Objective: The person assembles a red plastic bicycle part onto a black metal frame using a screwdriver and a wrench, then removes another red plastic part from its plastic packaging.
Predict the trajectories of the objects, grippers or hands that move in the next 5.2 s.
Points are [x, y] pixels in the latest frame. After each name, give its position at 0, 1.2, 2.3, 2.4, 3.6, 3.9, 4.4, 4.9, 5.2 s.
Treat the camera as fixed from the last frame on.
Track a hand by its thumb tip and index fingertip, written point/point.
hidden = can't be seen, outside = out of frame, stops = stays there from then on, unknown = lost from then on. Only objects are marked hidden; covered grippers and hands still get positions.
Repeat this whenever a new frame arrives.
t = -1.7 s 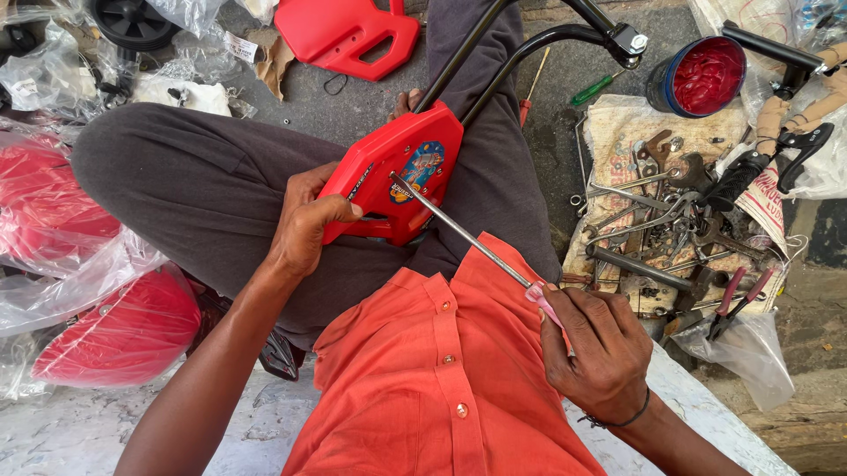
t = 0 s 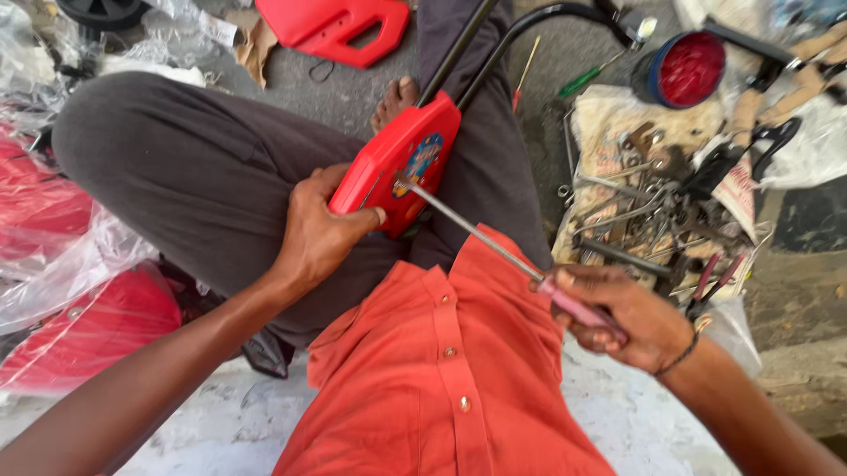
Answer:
red plastic backrest with sticker on black metal frame: [401, 165] [393, 165] [386, 154] [385, 166] [384, 174] [384, 167] [381, 164] [377, 168] [378, 171]
long screwdriver with pink handle: [510, 259] [478, 245] [479, 233] [497, 249] [423, 264] [429, 264] [407, 245] [450, 253] [443, 238]
left hand: [382, 214]/[372, 185] [375, 214]/[370, 174] [354, 218]/[354, 198] [355, 213]/[351, 193] [362, 224]/[360, 188] [352, 218]/[358, 193] [357, 222]/[359, 180] [356, 230]/[361, 192] [354, 233]/[356, 202]
right hand: [566, 272]/[549, 292] [552, 302]/[553, 287] [569, 296]/[553, 278] [565, 297]/[550, 280] [535, 313]/[539, 277] [555, 311]/[553, 283] [535, 306]/[541, 274] [542, 315]/[539, 290] [546, 315]/[550, 283]

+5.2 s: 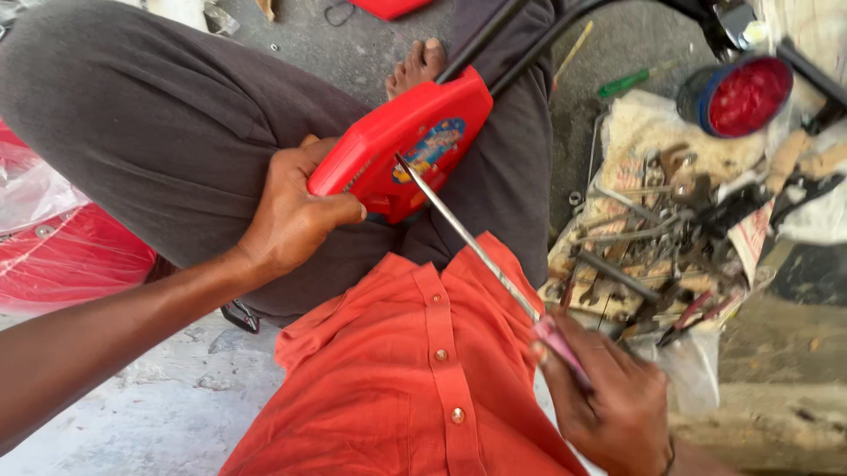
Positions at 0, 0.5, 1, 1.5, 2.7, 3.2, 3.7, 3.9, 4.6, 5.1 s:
red plastic backrest with sticker on black metal frame: [404, 145] [416, 151] [406, 167] [402, 164] [422, 183] [420, 213] [409, 186] [426, 136] [507, 148] [502, 145]
long screwdriver with pink handle: [498, 274] [506, 271] [464, 289] [382, 291] [518, 279] [520, 336] [522, 398] hidden hidden hidden
small silver wrench: hidden hidden hidden hidden hidden hidden hidden hidden [476, 135] [406, 7]
left hand: [359, 210]/[369, 174] [368, 223]/[386, 154] [371, 229]/[375, 153] [372, 220]/[374, 151] [395, 238]/[390, 168] [422, 296]/[381, 184] [332, 227]/[355, 143] outside/[417, 31] [452, 165]/[469, 144] [391, 17]/[393, 18]
right hand: [548, 352]/[560, 318] [541, 359]/[544, 336] [563, 353]/[572, 340] [552, 355]/[577, 346] [592, 326]/[602, 309] [617, 263]/[635, 242] [764, 42]/[806, 20] outside [727, 261]/[723, 288] [705, 247]/[713, 279]

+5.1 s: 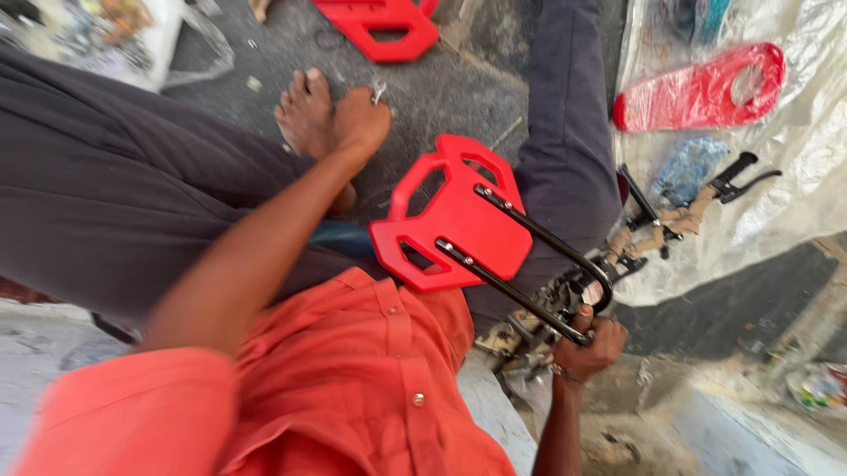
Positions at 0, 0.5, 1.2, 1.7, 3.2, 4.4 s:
red plastic backrest with sticker on black metal frame: [450, 218] [439, 213] [437, 182] [487, 225] hidden outside
small silver wrench: [379, 94] [389, 125] stops
left hand: [378, 102]/[376, 102] outside outside outside outside outside
right hand: [585, 307]/[586, 330] [585, 202]/[582, 221] [516, 251]/[519, 257] [498, 291]/[505, 283] outside [539, 252]/[544, 237]

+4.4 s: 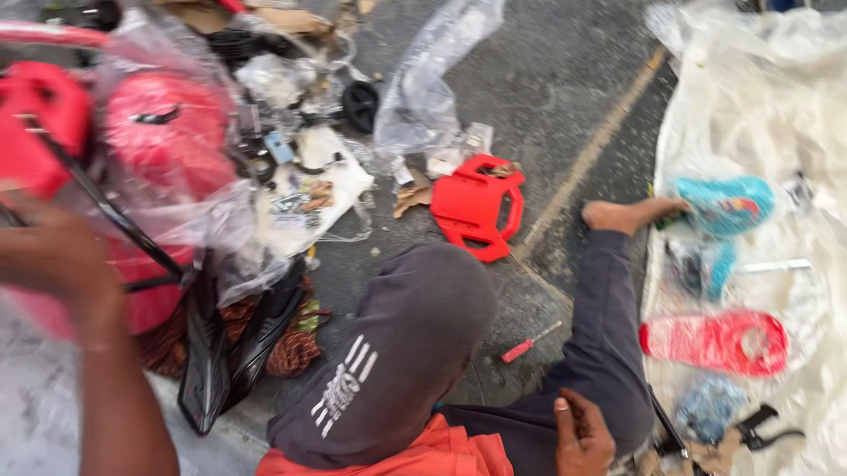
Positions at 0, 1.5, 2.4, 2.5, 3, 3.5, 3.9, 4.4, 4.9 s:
red plastic backrest with sticker on black metal frame: [37, 130] outside stops
clear plastic bag: [430, 79] [433, 249] [499, 344] [506, 350] [522, 367] [496, 330] [497, 331] [487, 325] [461, 236]
bare black U-shaped metal frame: [423, 90] [432, 261] [501, 360] [509, 359] [527, 377] [496, 343] [498, 362] [510, 380] [552, 445]
left hand: [79, 215]/[46, 194] [500, 339]/[492, 337] [487, 300]/[496, 309] [500, 301]/[505, 317] [516, 325]/[518, 348] [483, 260]/[504, 281] [456, 232]/[436, 235] [533, 240]/[495, 192] [475, 223]/[456, 189]
right hand: [561, 398]/[566, 387] [465, 294]/[463, 287] [467, 434]/[472, 416] [468, 442]/[472, 423] [480, 474]/[484, 447] [459, 433]/[461, 402] outside/[489, 457] outside/[519, 475] outside

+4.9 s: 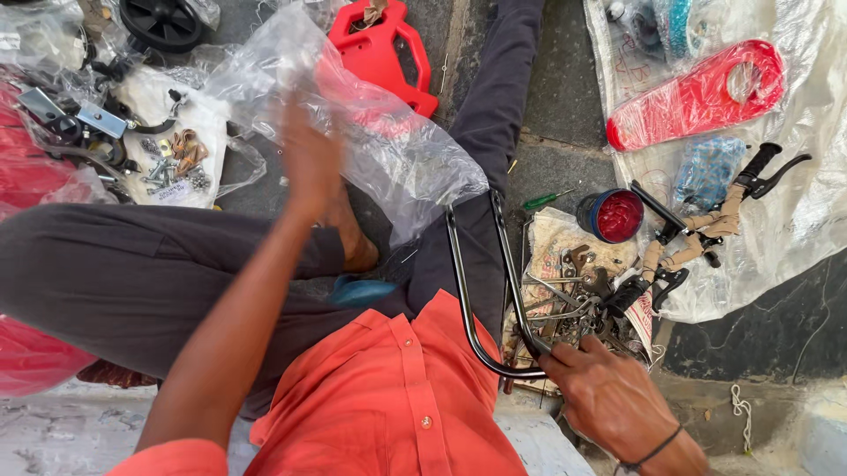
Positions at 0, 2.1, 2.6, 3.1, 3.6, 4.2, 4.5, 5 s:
red plastic backrest with sticker on black metal frame: outside outside outside outside outside outside [647, 35] [708, 162]
clear plastic bag: [351, 126] outside [314, 99] [361, 142] [361, 142] [361, 142] [361, 142] [370, 139]
bare black U-shaped metal frame: [490, 297] [448, 254] [388, 193] [374, 156] stops
left hand: [340, 105]/[294, 77] outside [235, 176]/[221, 112] outside outside outside/[45, 155] [528, 146]/[545, 104] [457, 166]/[481, 141]
right hand: [577, 397]/[543, 357] [525, 356]/[499, 318] [388, 217]/[388, 189] [361, 237]/[373, 195] [437, 253]/[442, 222] [462, 267]/[355, 166] [770, 282]/[742, 282] [824, 442]/[800, 444]

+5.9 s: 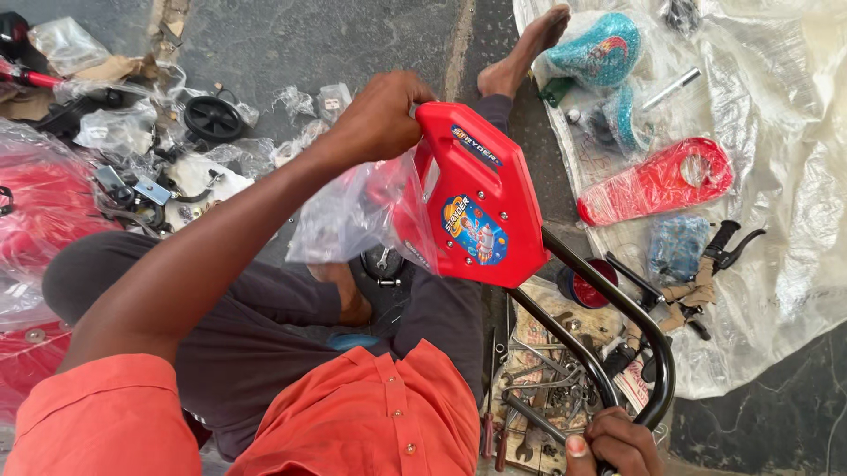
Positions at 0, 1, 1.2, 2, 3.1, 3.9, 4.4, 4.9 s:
red plastic backrest with sticker on black metal frame: [474, 198] [449, 246] [445, 244] [399, 265] [414, 280] [417, 262] [408, 248] [449, 164]
clear plastic bag: [360, 212] [352, 245] [358, 246] [329, 250] [316, 240] [321, 201] [320, 182] [403, 67]
left hand: [417, 124]/[432, 109] [378, 166]/[374, 141] [391, 159]/[394, 147] [382, 186]/[385, 169] [383, 198]/[387, 186] [408, 222]/[391, 211] [380, 205]/[383, 201] [365, 155]/[362, 136]
right hand: [578, 429]/[597, 445] [601, 442]/[623, 473] [577, 430]/[593, 434] [578, 313]/[544, 298] [469, 309]/[475, 317] [458, 301]/[467, 318] [446, 304]/[459, 283] [483, 254]/[518, 233]

